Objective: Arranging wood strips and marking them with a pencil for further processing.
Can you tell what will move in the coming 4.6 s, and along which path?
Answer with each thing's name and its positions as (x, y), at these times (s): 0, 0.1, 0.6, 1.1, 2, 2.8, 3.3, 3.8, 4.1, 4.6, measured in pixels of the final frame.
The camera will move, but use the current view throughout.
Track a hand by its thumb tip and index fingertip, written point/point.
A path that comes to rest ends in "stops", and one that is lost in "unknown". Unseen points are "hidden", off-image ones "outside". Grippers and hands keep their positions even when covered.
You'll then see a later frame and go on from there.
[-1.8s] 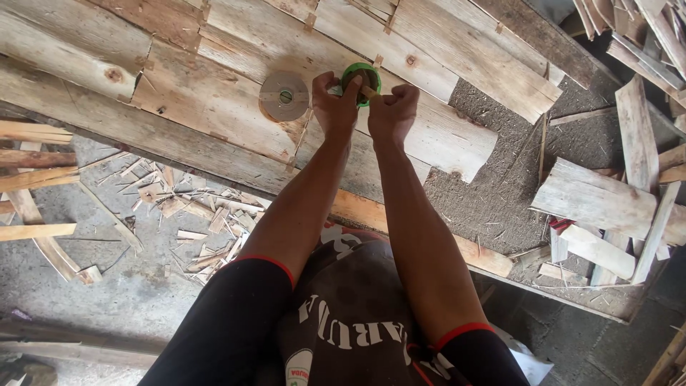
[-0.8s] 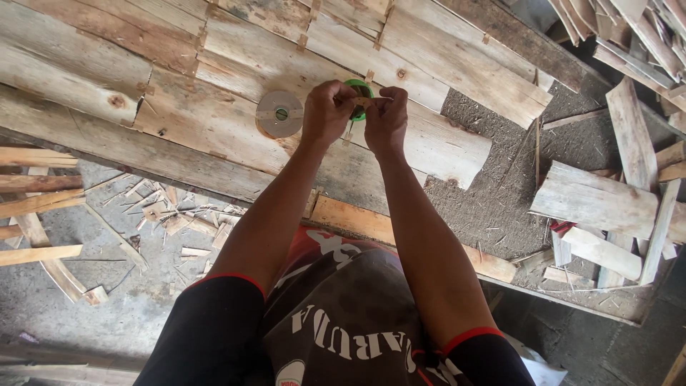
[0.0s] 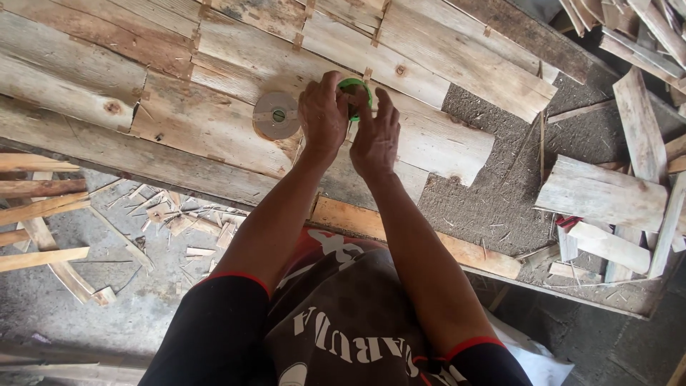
short brown tape strip: (349, 99) (349, 99) (345, 99) (342, 100) (353, 246) (398, 298) (398, 306) (392, 300) stops
left hand: (341, 90)/(338, 75) (344, 90)/(339, 76) (337, 90)/(334, 69) (338, 92)/(331, 75) (348, 241)/(348, 239) (342, 259)/(330, 237) (333, 236)/(300, 206) (348, 262)/(340, 230) (336, 244)/(318, 218) (327, 245)/(310, 219)
right hand: (367, 125)/(360, 89) (355, 135)/(354, 93) (359, 128)/(360, 91) (362, 130)/(359, 95) (360, 243)/(358, 241) (404, 302)/(401, 301) (404, 310)/(402, 310) (399, 304)/(396, 303) stops

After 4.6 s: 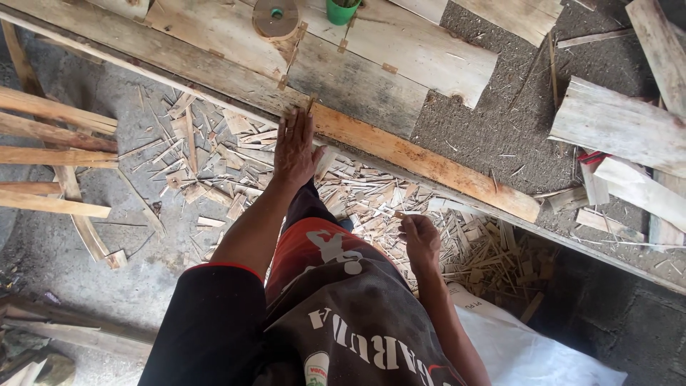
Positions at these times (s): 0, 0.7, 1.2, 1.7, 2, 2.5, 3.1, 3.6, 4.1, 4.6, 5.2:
short brown tape strip: (399, 216) (397, 183) (387, 164) (382, 161) (381, 152) (396, 89) outside hidden hidden hidden outside
left hand: (327, 148)/(309, 112) (298, 45)/(293, 21) outside outside outside outside outside outside outside outside outside
right hand: (406, 219)/(404, 220) (403, 186)/(400, 189) (392, 166)/(388, 169) (389, 165)/(386, 169) (388, 154)/(385, 158) (403, 92)/(402, 95) outside (464, 0)/outside (489, 15)/outside (551, 73)/(571, 66) (473, 22)/outside

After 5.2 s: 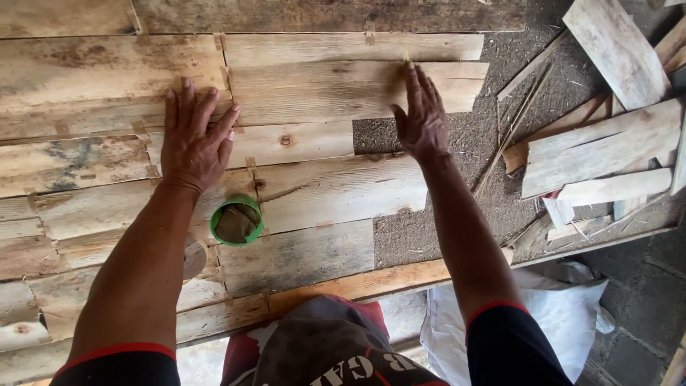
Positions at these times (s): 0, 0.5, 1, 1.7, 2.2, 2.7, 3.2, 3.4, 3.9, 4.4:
short brown tape strip: (406, 58) (402, 51) (398, 50) (427, 42) (418, 66) (419, 63) stops
left hand: (231, 134)/(238, 107) (231, 135)/(234, 112) (330, 92)/(338, 68) (393, 74)/(396, 42) (393, 80)/(416, 57) (400, 81)/(415, 57) (398, 83)/(419, 53) (399, 81)/(421, 54) (398, 82)/(419, 51) (401, 84)/(410, 58)
right hand: (394, 100)/(414, 61) (380, 93)/(406, 53) (380, 100)/(404, 54) (420, 82)/(433, 47) (428, 55)/(422, 59) (420, 50)/(418, 48) (418, 39)/(426, 28) (419, 54)/(439, 36) (421, 38)/(433, 37) (409, 60)/(436, 40)

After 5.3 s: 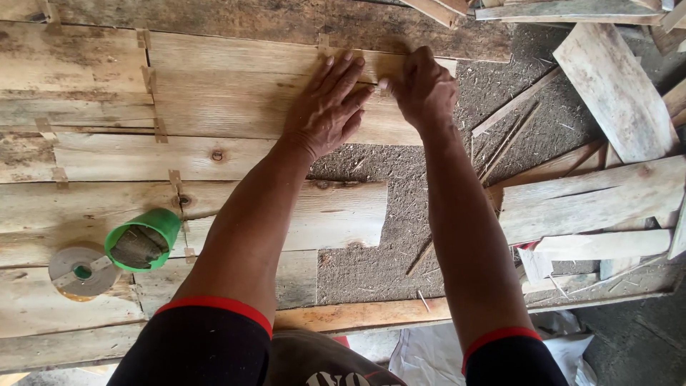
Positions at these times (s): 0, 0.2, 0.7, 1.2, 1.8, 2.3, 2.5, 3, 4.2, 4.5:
left hand: (366, 115)/(376, 84) (366, 120)/(375, 84) (366, 116)/(375, 88) (366, 113)/(374, 85) (365, 113)/(374, 79) (366, 116)/(376, 78) (367, 113)/(368, 61) (362, 108)/(351, 46) (362, 87)/(349, 30) (355, 192)/(331, 156)
right hand: (382, 77)/(410, 71) (382, 90)/(406, 75) (376, 92)/(404, 76) (383, 88)/(408, 78) (391, 90)/(407, 79) (376, 87)/(413, 41) (377, 92)/(412, 44) (378, 91)/(421, 44) (398, 92)/(445, 61) (394, 85)/(440, 56)

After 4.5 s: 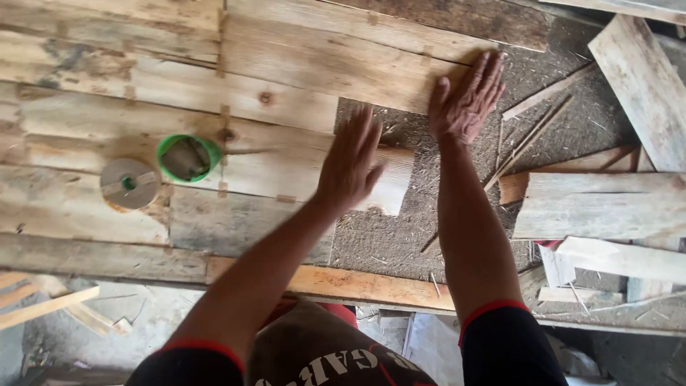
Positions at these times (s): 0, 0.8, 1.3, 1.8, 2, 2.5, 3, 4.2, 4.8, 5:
long thin brown stick: (498, 172) (509, 186) (467, 277) stops
small flat wood offcut: (578, 297) (578, 297) (578, 297) (578, 297) (578, 297) (578, 297) (578, 297) (554, 308) (540, 283) (554, 310)
thin pale wood sliver: (638, 305) (638, 305) (638, 305) (638, 305) (638, 305) (638, 305) (638, 305) (638, 305) (643, 301) (625, 326)
left hand: (392, 162)/(377, 119) (231, 306)/(212, 273) (194, 332)/(181, 310) (207, 313)/(221, 324) (200, 311)/(213, 311) (221, 331)/(221, 316) (262, 340)/(256, 322) (294, 350)/(286, 330) (291, 356)/(284, 336) (292, 355)/(287, 339)
right hand: (443, 72)/(491, 51) (436, 192)/(476, 172) (455, 279)/(475, 271) (342, 311)/(351, 298) (343, 315)/(352, 303) (428, 316)/(438, 313) (431, 287)/(432, 287) (543, 283)/(583, 309) (530, 267)/(561, 272) (480, 279)/(525, 289)

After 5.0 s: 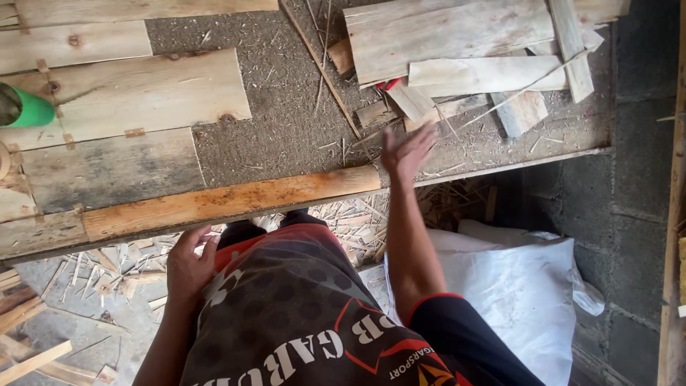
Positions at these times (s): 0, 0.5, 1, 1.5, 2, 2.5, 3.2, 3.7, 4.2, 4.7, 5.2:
wide pale veneer sheet: (472, 29) (472, 29) (472, 29) (472, 29) (472, 29) (472, 29) (469, 32) (476, 12) (476, 19) (474, 2) (477, 21)
long thin brown stick: (320, 69) (320, 69) (338, 81) (348, 88) (359, 94) stops
left hand: (216, 238)/(209, 226) (205, 228)/(199, 216) (200, 223)/(196, 211) (199, 223)/(195, 214) (292, 190)/(287, 164) (307, 200)/(294, 161) (311, 196)/(293, 160) (315, 196)/(296, 160) (314, 196)/(298, 162) (313, 196)/(298, 162) (313, 185)/(298, 164)
right hand: (387, 126)/(432, 120) (379, 144)/(420, 127) (343, 148)/(341, 121) (369, 130)/(387, 117) (375, 119)/(377, 103) (426, 83)/(454, 57) (487, 49)/(492, 58) (515, 17)/(508, 16) (494, 24)/(495, 26) (503, 16)/(504, 11) (393, 61)/(421, 32)

